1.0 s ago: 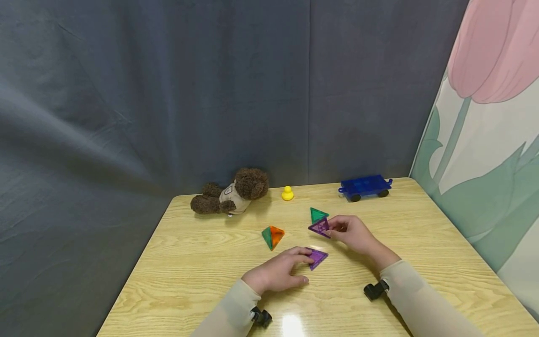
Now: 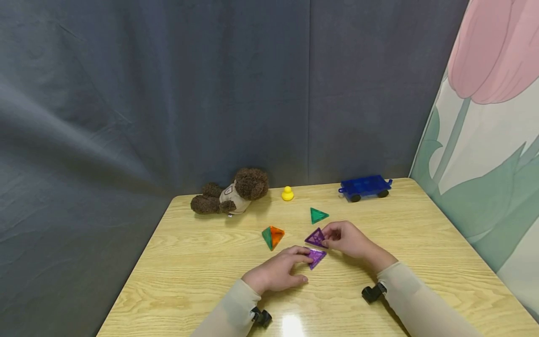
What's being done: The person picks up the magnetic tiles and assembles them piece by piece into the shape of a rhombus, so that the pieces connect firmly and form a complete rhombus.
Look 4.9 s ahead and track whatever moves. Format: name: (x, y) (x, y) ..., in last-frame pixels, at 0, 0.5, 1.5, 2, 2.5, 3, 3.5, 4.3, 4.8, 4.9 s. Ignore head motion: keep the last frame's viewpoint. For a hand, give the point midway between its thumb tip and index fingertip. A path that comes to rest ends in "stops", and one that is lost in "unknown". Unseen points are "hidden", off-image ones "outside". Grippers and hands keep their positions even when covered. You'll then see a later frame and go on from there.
purple triangular magnetic tile: (317, 239) (314, 243) (314, 244) (312, 245) stops
left hand: (318, 270) (318, 269) (317, 268) (313, 266) (310, 264) stops
right hand: (328, 241) (326, 245) (327, 247) (334, 230) (337, 219) (331, 213) (326, 214) (321, 217) stops

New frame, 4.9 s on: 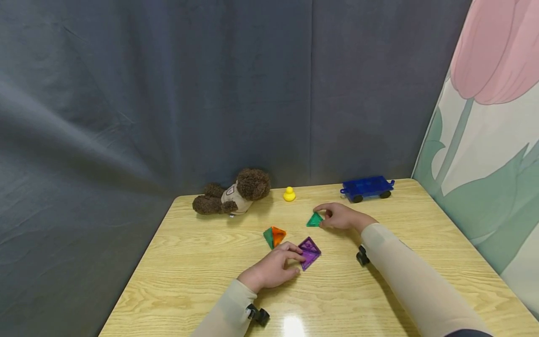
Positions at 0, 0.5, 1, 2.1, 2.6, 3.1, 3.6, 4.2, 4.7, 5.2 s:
green triangular magnetic tile: (315, 220) (319, 220) (324, 220) (335, 211) (340, 215) (335, 221) (321, 239) (318, 248) (317, 251) (314, 253)
right hand: (323, 218) (327, 219) (331, 218) (347, 214) (352, 216) (347, 221) (333, 238) (328, 246) (327, 248) (325, 250)

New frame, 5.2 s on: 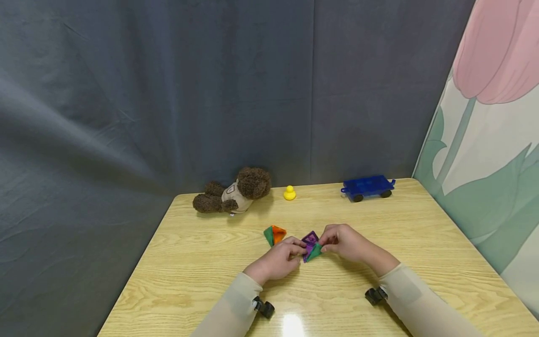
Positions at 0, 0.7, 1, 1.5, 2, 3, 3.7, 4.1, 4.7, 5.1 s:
left hand: (310, 255) (311, 255) (311, 255) (311, 255) (311, 256) (311, 257) (292, 234) (282, 227) (278, 228) (278, 234)

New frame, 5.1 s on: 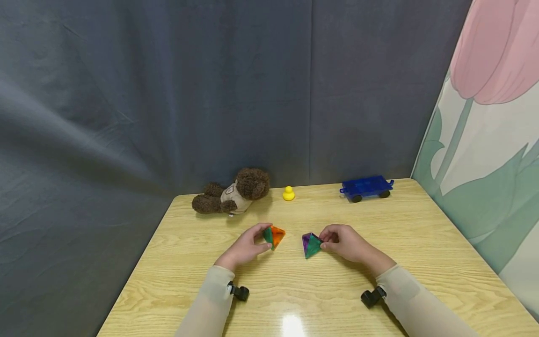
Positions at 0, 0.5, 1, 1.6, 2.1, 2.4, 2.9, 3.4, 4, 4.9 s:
orange and green magnetic tile pyramid: (274, 236) (273, 238) (276, 243) (281, 247) (284, 249) (285, 249) (288, 250) stops
left hand: (277, 234) (277, 237) (280, 242) (285, 247) (288, 247) (289, 248) (291, 248) stops

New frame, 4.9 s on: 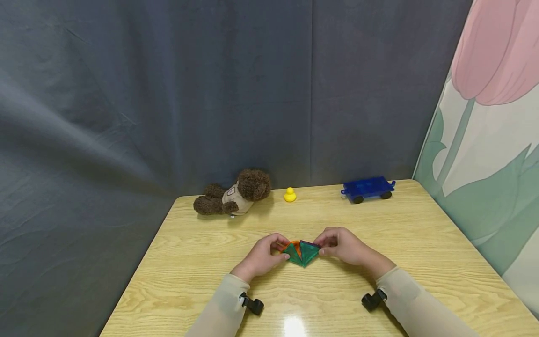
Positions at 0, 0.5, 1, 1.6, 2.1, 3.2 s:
right hand: (323, 249) (322, 248) (321, 247) (321, 244) (322, 241) (324, 235)

